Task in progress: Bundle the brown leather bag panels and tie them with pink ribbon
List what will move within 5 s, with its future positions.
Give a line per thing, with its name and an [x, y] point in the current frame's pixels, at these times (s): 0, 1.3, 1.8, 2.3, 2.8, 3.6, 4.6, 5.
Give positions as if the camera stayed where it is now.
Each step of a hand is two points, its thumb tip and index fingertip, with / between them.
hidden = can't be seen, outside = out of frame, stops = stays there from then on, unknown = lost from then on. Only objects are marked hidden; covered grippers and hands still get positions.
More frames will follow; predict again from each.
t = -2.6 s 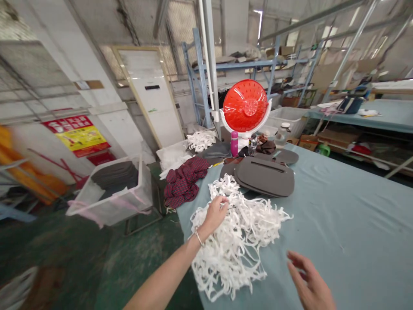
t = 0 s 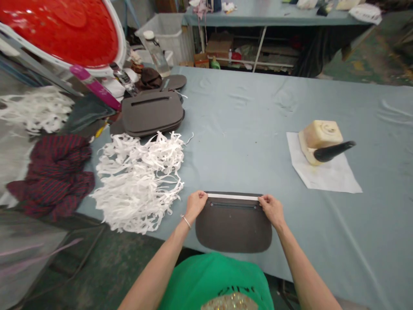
dark brown leather bag panel with slot: [234, 223] [227, 223] stops
white tape strip: hidden hidden hidden hidden hidden hidden [216, 195] [219, 214]
left hand: [207, 195]/[208, 198] [217, 207]/[221, 197] [214, 203]/[215, 192] [212, 195]/[214, 186] [211, 196]/[214, 186] [210, 198]/[215, 189] [176, 182]/[178, 178] [212, 207]/[214, 210]
right hand: [261, 198]/[261, 202] [235, 204]/[232, 199] [221, 191]/[218, 189] [216, 194]/[213, 189] [252, 217]/[245, 208] [252, 216]/[249, 208] [216, 192]/[214, 196] [230, 218]/[226, 217]

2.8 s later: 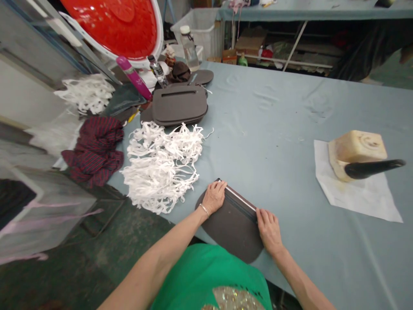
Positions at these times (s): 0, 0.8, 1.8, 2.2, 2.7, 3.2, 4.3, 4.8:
white tape strip: hidden hidden [230, 192] [230, 211] [237, 210] stops
left hand: [223, 193]/[228, 184] [222, 194]/[228, 187] [194, 173]/[195, 170] [223, 203]/[225, 207] [218, 197]/[218, 198] [215, 194]/[216, 196] [226, 216]/[230, 203] [221, 209]/[224, 198]
right hand: [262, 221]/[256, 211] [263, 221]/[260, 211] [231, 189]/[227, 193] [240, 217]/[236, 215] [255, 224]/[253, 226] [257, 224]/[255, 228] [260, 226]/[259, 228] [232, 209]/[228, 204]

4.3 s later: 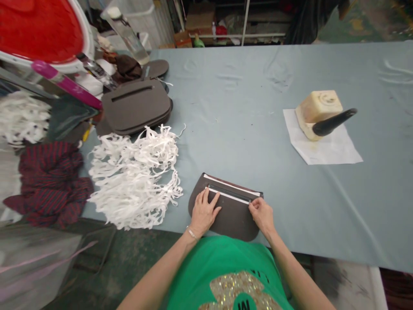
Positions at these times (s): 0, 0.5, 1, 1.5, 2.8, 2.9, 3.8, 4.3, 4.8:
left hand: [219, 207]/[220, 193] [212, 201]/[212, 191] [201, 187]/[197, 179] [207, 195]/[208, 190] [210, 198]/[217, 186] [210, 197]/[217, 186] [231, 208]/[235, 201] [210, 195]/[211, 184] [210, 195]/[213, 183]
right hand: [253, 205]/[253, 206] [223, 198]/[219, 194] [224, 195]/[224, 193] [218, 188]/[215, 186] [257, 220]/[251, 212] [258, 221]/[253, 215] [249, 205]/[248, 207] [215, 190]/[211, 185] [243, 208]/[238, 204]

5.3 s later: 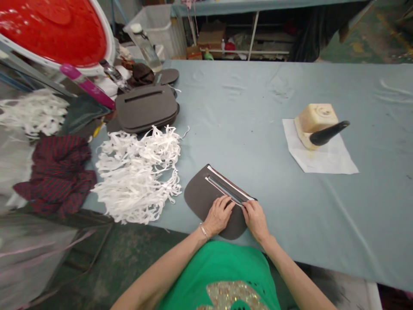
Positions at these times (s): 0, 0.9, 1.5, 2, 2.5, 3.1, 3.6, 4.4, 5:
dark brown leather bag panel with slot: [221, 201] [219, 199] [219, 199] [219, 199] [220, 199] [219, 199] [231, 184] [223, 185] [223, 185]
white tape strip: hidden hidden hidden hidden hidden hidden hidden [168, 173] [211, 175]
left hand: [229, 211]/[236, 202] [230, 211]/[232, 198] [230, 209]/[235, 200] [236, 213]/[240, 204] [233, 212]/[238, 202] [231, 211]/[232, 198] [218, 195]/[221, 188] [168, 186]/[163, 176] [213, 182]/[215, 177]
right hand: [243, 207]/[241, 205] [242, 204]/[241, 204] [245, 210]/[239, 205] [245, 211]/[241, 207] [243, 215]/[239, 212] [235, 208]/[231, 198] [234, 209]/[231, 203] [169, 168]/[174, 173] [217, 174]/[219, 177]

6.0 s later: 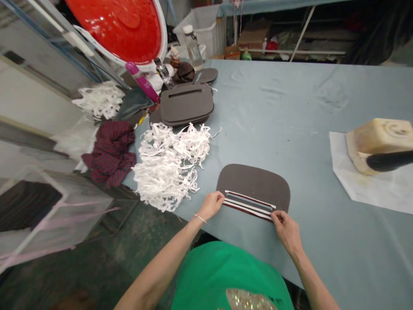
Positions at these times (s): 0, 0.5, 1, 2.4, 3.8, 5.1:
left hand: [223, 199]/[225, 201] [223, 198]/[224, 199] [224, 196]/[225, 196] [239, 211]/[240, 197] [229, 197]/[228, 183] [230, 198]/[230, 185]
right hand: [273, 214]/[273, 217] [274, 214]/[274, 218] [274, 213]/[274, 218] [267, 212]/[260, 205] [231, 190]/[227, 186] [239, 201]/[235, 193]

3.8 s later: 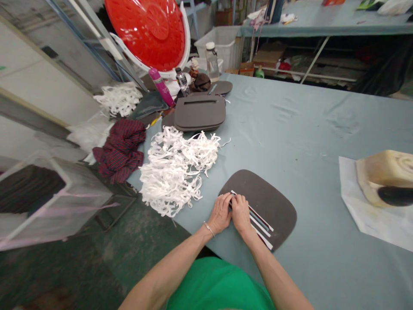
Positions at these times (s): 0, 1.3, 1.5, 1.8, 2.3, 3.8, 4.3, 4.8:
left hand: [232, 210]/[233, 196] [233, 211]/[235, 198] [234, 211]/[235, 198] [234, 212]/[237, 199] [234, 212]/[237, 200] [233, 209]/[237, 200] [245, 240]/[251, 228] [252, 248]/[258, 234]
right hand: [234, 203]/[231, 199] [242, 216]/[239, 207] [253, 228]/[250, 217] [268, 244]/[262, 232] [244, 217]/[241, 209] [270, 245]/[263, 237] [266, 252]/[268, 247] [270, 248]/[268, 247]

